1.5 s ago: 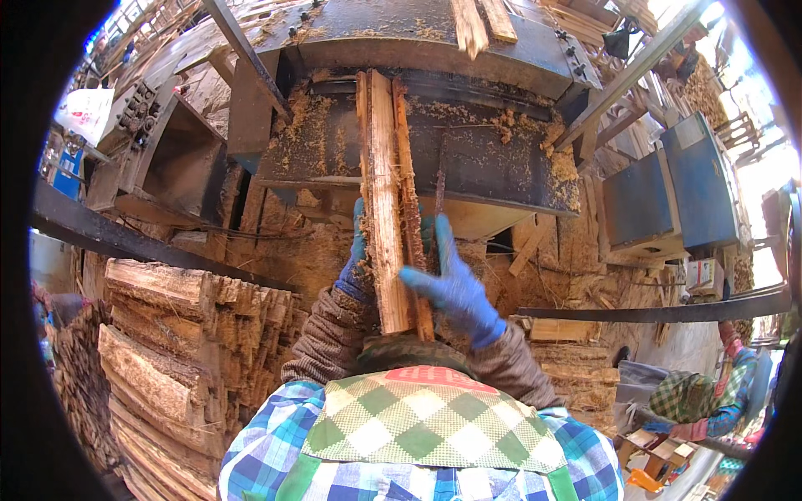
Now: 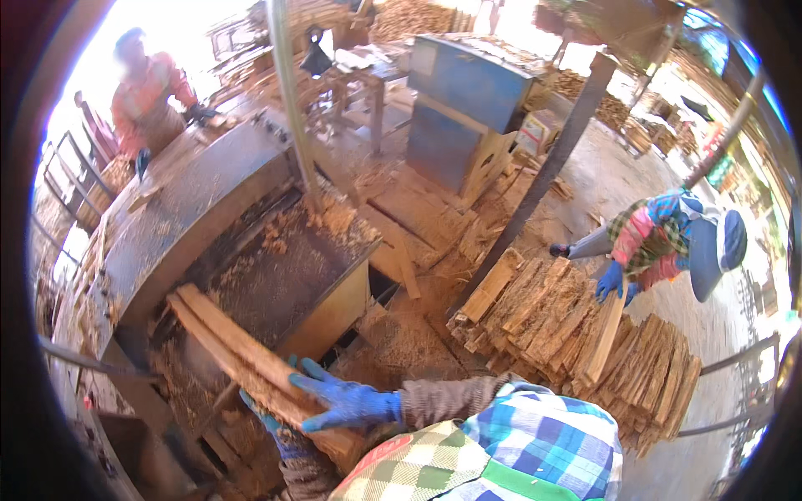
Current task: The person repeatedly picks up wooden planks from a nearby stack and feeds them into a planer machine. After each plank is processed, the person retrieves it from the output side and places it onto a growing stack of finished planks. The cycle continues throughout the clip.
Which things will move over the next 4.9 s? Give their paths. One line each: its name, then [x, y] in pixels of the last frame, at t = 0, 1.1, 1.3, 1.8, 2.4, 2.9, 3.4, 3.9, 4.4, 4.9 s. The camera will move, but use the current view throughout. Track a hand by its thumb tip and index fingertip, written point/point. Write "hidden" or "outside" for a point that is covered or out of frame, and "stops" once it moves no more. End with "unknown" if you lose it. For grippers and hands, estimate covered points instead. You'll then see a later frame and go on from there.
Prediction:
narrow wooden plank: [261, 357] [338, 300] [349, 292] [318, 284] [279, 240] hidden hidden hidden hidden hidden
wide orange wooden plank: [248, 377] [253, 383] [265, 371] [271, 357] [269, 361] [274, 350] [326, 295] [313, 258] [275, 215] hidden
left hand: [252, 397]/[265, 372] [243, 404]/[253, 387] [258, 383]/[255, 384] [262, 374]/[256, 369] [270, 382]/[266, 376] [262, 362]/[264, 355] [387, 368]/[342, 344] [374, 320]/[331, 300] [330, 272]/[295, 265] [352, 319]/[332, 306]
right hand: [298, 411]/[287, 360] [397, 351]/[393, 325] [400, 337]/[398, 312] [364, 314]/[361, 292] [303, 238]/[311, 224] [310, 315]/[310, 294] [376, 326]/[374, 307] [353, 272]/[359, 248] [309, 205]/[334, 190] [309, 198]/[320, 178]

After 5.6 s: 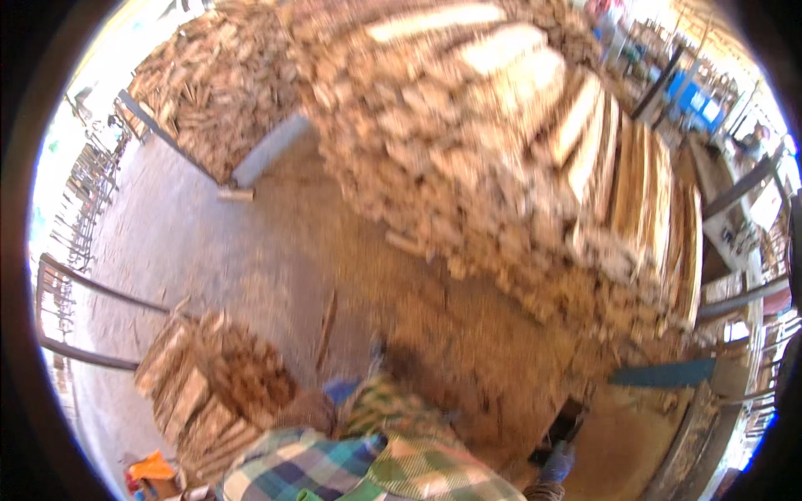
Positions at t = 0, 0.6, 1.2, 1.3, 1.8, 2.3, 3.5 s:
bundle of bark-edged planks: hidden [344, 21] [344, 21] [344, 21] [340, 30] [374, 49] [658, 425]
left hand: [361, 378]/[354, 373] [302, 215]/[276, 181] [294, 58]/[262, 35] [296, 54]/[261, 33] [270, 71]/[261, 54] [321, 43]/[381, 32] [696, 395]/[681, 433]
right hand: [565, 442]/[573, 446] [391, 102]/[407, 59] [338, 25]/outside [315, 25]/outside [318, 18]/[300, 1] [296, 98]/[280, 67] [635, 433]/[628, 446]

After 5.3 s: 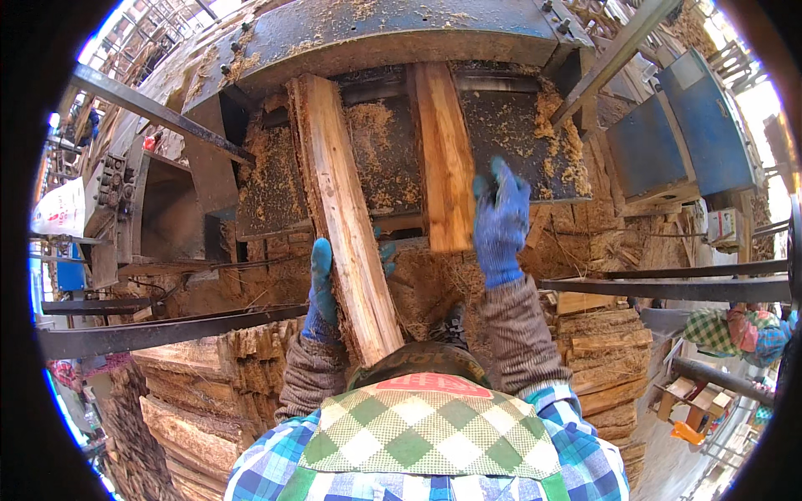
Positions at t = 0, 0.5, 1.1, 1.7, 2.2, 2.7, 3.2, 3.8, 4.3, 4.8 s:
bundle of bark-edged planks: [341, 213] [330, 236] [316, 225] [313, 225] [345, 228] [345, 219] [346, 210] [387, 223] [481, 183] hidden
orange-brown wooden plank: [445, 157] [425, 80] hidden hidden hidden hidden hidden hidden hidden hidden
pale wooden plank: hidden [354, 221] [387, 215] [376, 111] hidden hidden hidden hidden hidden hidden
tan wooden plank: hidden hidden hidden hidden [379, 232] [423, 216] [412, 127] hidden hidden hidden
left hand: [315, 244]/[361, 227] [293, 260]/[334, 239] [286, 245]/[332, 225] [280, 250]/[340, 226] [341, 255]/[355, 229] [329, 248]/[321, 220] [368, 237]/[313, 218] [360, 262]/[354, 243] [426, 291]/[425, 272] [392, 344]/[387, 340]
right hand: [496, 172]/[496, 160] [442, 185]/[449, 161] [414, 279]/[430, 249] [418, 133]/[440, 124] [396, 323]/[424, 277] [455, 287]/[461, 260] [445, 142]/[459, 129] [409, 317]/[427, 286] [502, 255]/[509, 233] [470, 103]/[483, 82]

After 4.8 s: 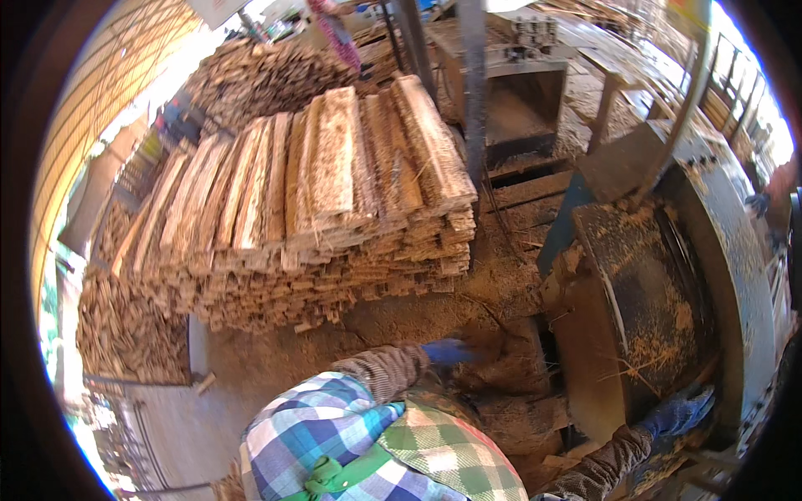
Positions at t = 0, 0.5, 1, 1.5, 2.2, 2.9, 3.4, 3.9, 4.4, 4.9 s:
bundle of wide pale planks: [330, 150] [330, 150] [327, 155] [360, 145] [463, 313] [569, 318] [565, 301] [582, 259] [581, 253] [580, 273]
pale knotted wooden plank: hidden hidden hidden hidden hidden [580, 342] [597, 451] [609, 323] [622, 314] [680, 279]
left hand: [470, 358]/[466, 350] [368, 311]/[378, 311] [295, 210]/[313, 214] [324, 192]/[352, 195] [414, 285]/[474, 286] [552, 271]/[585, 312] [531, 268]/[550, 325] [558, 230]/[581, 276] [540, 227]/[561, 262] [545, 229]/[573, 261]
right hand: [696, 378]/[710, 381] [359, 261]/[365, 220] [332, 238]/[325, 198] [375, 194]/[390, 183] [489, 484]/[565, 471] [517, 382]/[517, 367] [536, 471]/[551, 479] [562, 362]/[582, 368] [588, 352]/[608, 361] [672, 318]/[681, 327]

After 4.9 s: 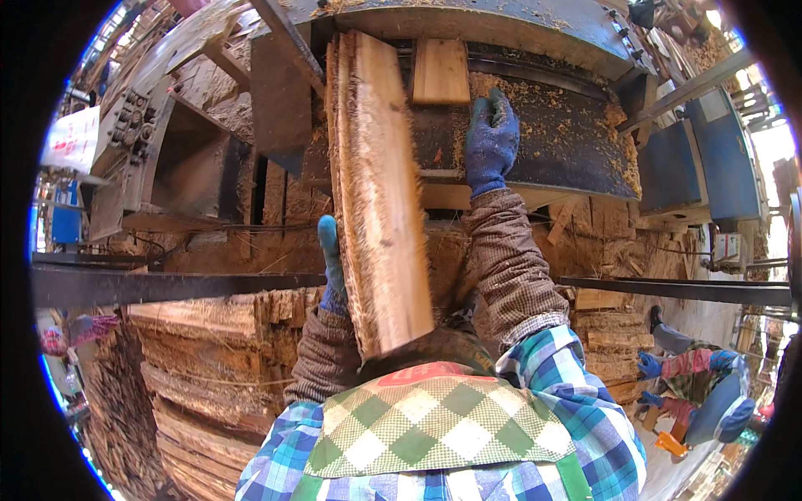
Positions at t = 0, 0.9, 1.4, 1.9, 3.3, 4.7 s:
bundle of wide pale planks: [378, 194] [379, 202] [348, 183] [354, 179] [378, 197] [354, 180]
wide pale wooden plank: hidden [514, 210] [405, 169] [405, 81] hidden hidden
wide pale wooden plank: hidden hidden hidden hidden [441, 180] [398, 55]
left hand: [314, 225]/[362, 202] [340, 235]/[401, 214] [316, 249]/[338, 216] [323, 242]/[341, 214] [357, 219]/[378, 200] [335, 204]/[331, 188]
right hand: [480, 101]/[493, 93] [543, 291]/[548, 269] [436, 240]/[447, 219] [447, 89]/[468, 87] [467, 259]/[476, 233] [436, 96]/[448, 84]

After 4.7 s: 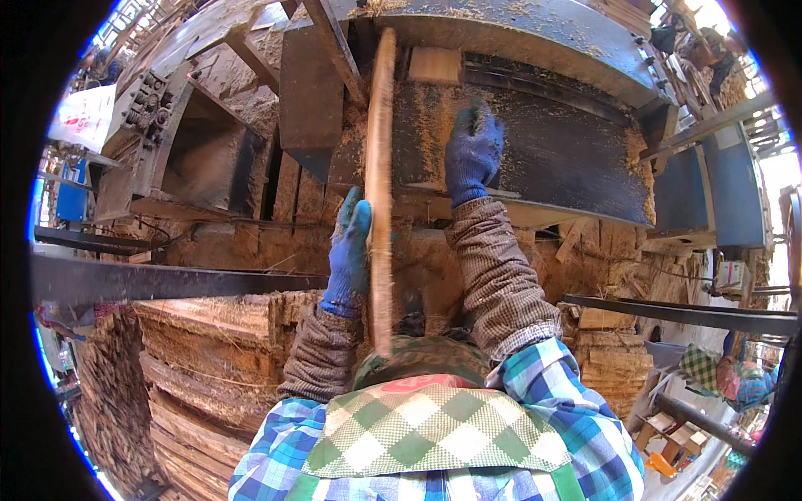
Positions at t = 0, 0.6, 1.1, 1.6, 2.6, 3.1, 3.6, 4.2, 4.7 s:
bundle of wide pale planks: [380, 188] [499, 217] [481, 200] [473, 174] hidden hidden hidden hidden hidden
bundle of rough brown planks: hidden hidden hidden hidden [209, 377] [209, 377] [201, 377] [299, 409] [359, 345]
left hand: [360, 211]/[354, 193] [481, 316]/[454, 266] [459, 346]/[450, 288] [454, 322]/[444, 258] [463, 154]/[439, 129] [362, 406]/[355, 390] [340, 427]/[342, 398] [304, 430]/[301, 388] [381, 445]/[399, 336]
right hand: [470, 111]/[481, 100] [506, 299]/[524, 268] [490, 270]/[504, 243] [484, 248]/[500, 226] [491, 108]/[491, 94] [340, 391]/[296, 372] [283, 385]/[245, 404] [454, 417]/[434, 433] [529, 427]/[491, 356]

